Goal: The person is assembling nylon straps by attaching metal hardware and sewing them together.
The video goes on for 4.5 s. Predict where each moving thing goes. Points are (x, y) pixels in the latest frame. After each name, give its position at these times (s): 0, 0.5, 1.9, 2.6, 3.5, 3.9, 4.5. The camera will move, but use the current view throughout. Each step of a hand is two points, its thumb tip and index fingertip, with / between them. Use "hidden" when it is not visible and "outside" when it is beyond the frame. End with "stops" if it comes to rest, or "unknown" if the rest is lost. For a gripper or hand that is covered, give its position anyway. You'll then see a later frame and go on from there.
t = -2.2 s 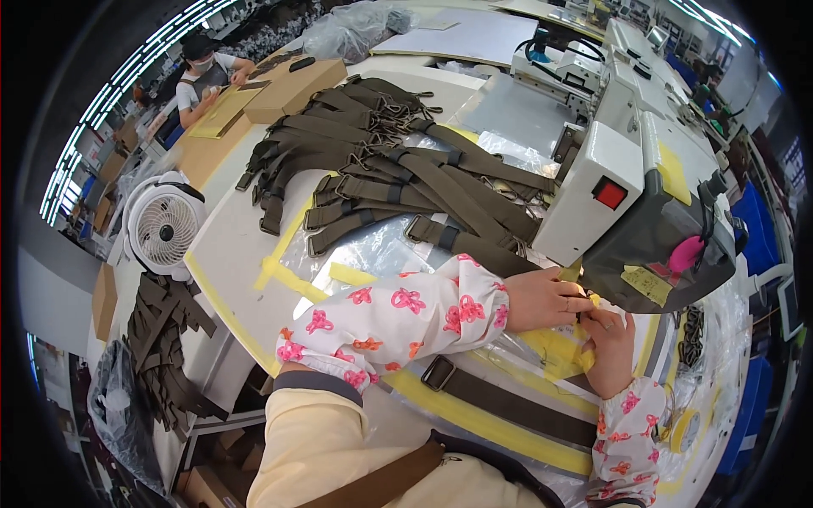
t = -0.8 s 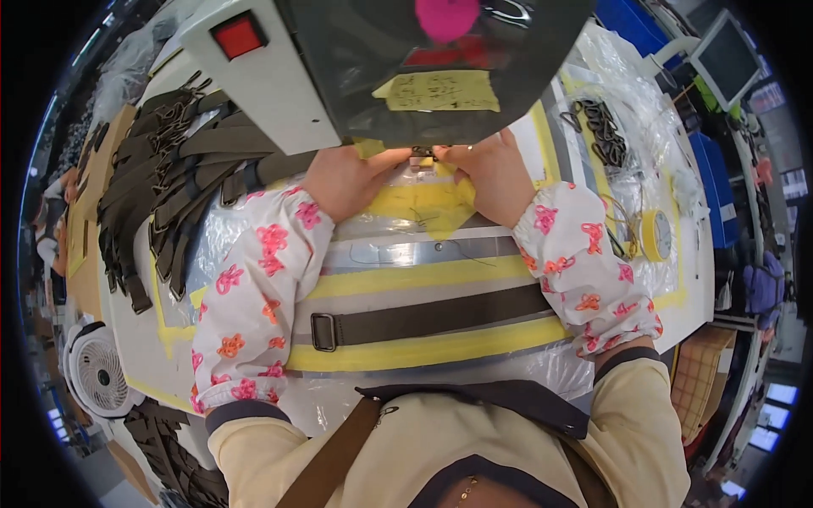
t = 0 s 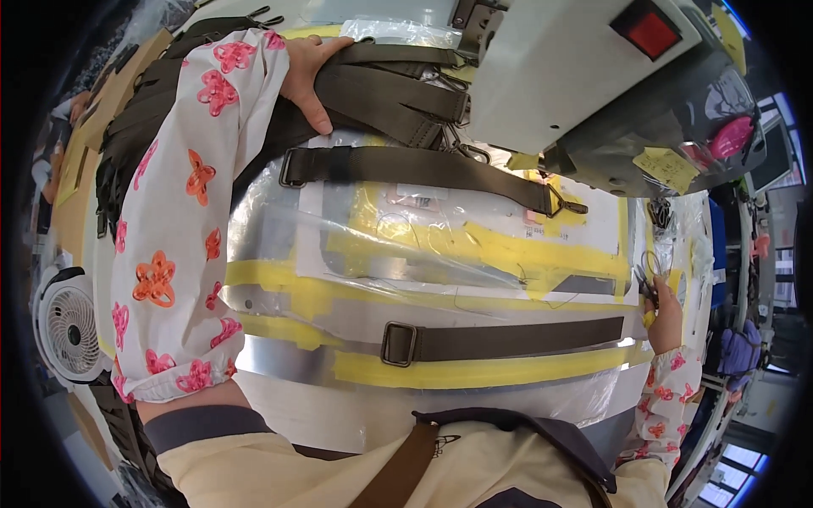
metal thread snips: (648, 287) (618, 268) (549, 227) (545, 232) stops
bundle of olive straps with hooks: (343, 95) (304, 117) (297, 127) (295, 124) (292, 147) (293, 145) (157, 103)
left hand: (314, 130)/(350, 37) (293, 116)/(274, 89) (244, 169)/(265, 89) (254, 158)/(267, 76) (245, 209)/(254, 110) (244, 190)/(246, 131) (97, 112)/(108, 78)
right hand: (649, 301)/(654, 277) (625, 290)/(619, 260) (542, 242)/(554, 216) (536, 244)/(546, 218) stops

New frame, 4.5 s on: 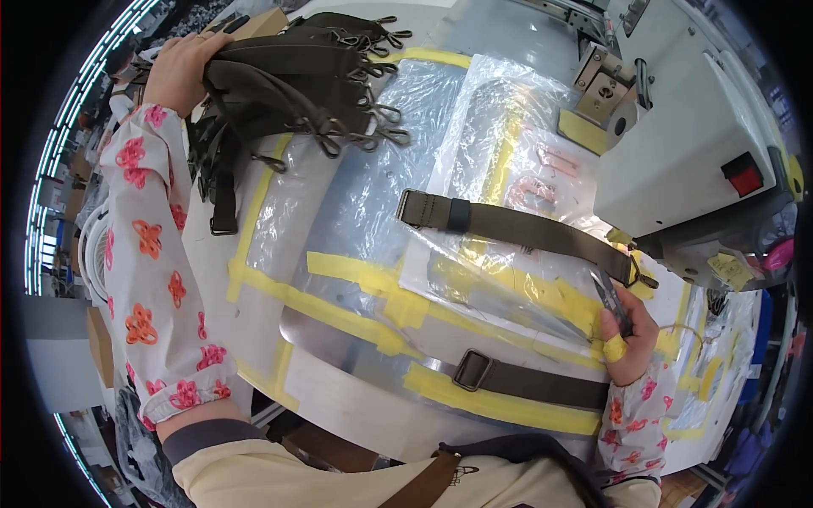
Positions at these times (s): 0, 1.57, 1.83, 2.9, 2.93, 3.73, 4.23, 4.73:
olive strap with snap hook: (527, 231) (517, 225) (515, 218) (469, 207) (469, 195) (461, 155) stops
olive strap with slider buckle: (536, 386) (536, 386) (536, 386) (536, 386) (536, 386) (551, 381) (566, 325) (543, 324)
metal thread snips: (612, 302) hidden hidden hidden hidden (683, 377) stops
left hand: (208, 69)/(227, 40) (579, 267)/(592, 253) (569, 268)/(591, 258) (352, 161)/(385, 144) (349, 149)/(385, 131) (449, 387)/(483, 346) (415, 289)/(409, 282) (403, 314)/(411, 305)
right hand: (603, 312)/(614, 285) (755, 254)/(770, 216) (752, 316)/(768, 282) (547, 294)/(549, 280) (546, 280)/(546, 265) (607, 396)/(629, 370) (640, 349)/(650, 350) (702, 323)/(713, 310)

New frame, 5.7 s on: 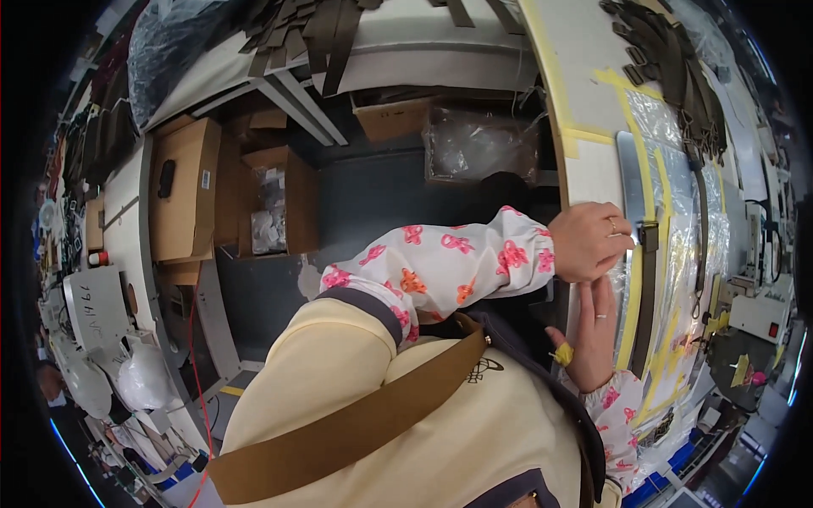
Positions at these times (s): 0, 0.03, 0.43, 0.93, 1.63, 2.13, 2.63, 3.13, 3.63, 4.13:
clear plastic bag of black loops: (178, 44) (178, 44) (178, 44) (178, 44) outside (214, 15) (218, 6) (197, 14) stops
left hand: (614, 248)/(626, 243) (616, 250)/(627, 245) (615, 257)/(609, 249) (503, 161)/(504, 158) outside outside outside outside outside outside
right hand: (554, 332)/(585, 281) (556, 326)/(586, 276) (572, 304)/(591, 270) (564, 235)/(568, 200) outside outside outside outside outside (653, 3)/outside

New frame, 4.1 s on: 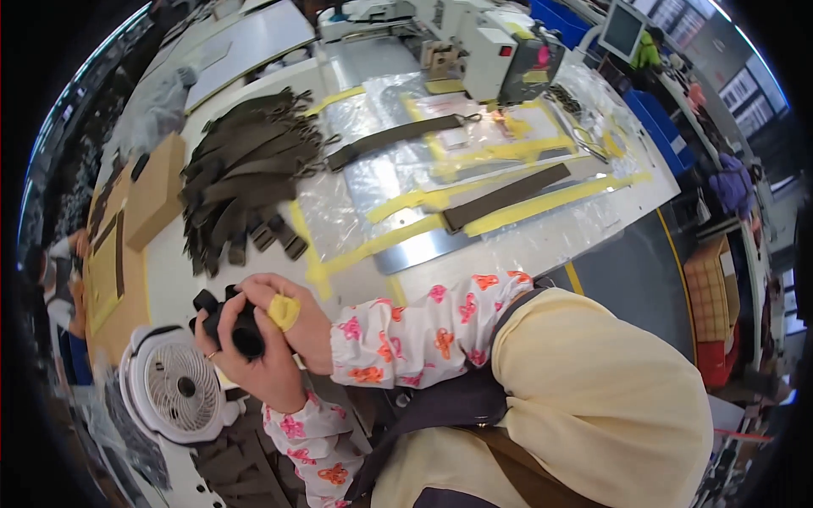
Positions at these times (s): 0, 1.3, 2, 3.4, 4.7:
handful of black loops: (232, 324) (559, 110) (555, 117) (555, 117) hidden
large pile of olive buckle straps: (248, 470) (248, 470) (248, 470) (248, 470) (277, 482)
left hand: (250, 323)/(235, 312) (542, 110)/(534, 91) (545, 187)/(541, 178) (357, 486)/(350, 495) (299, 504)/outside
right hand: (249, 295)/(238, 298) (556, 104)/(554, 97) (558, 103)/(557, 100) (402, 428)/(382, 424) (236, 503)/(228, 503)

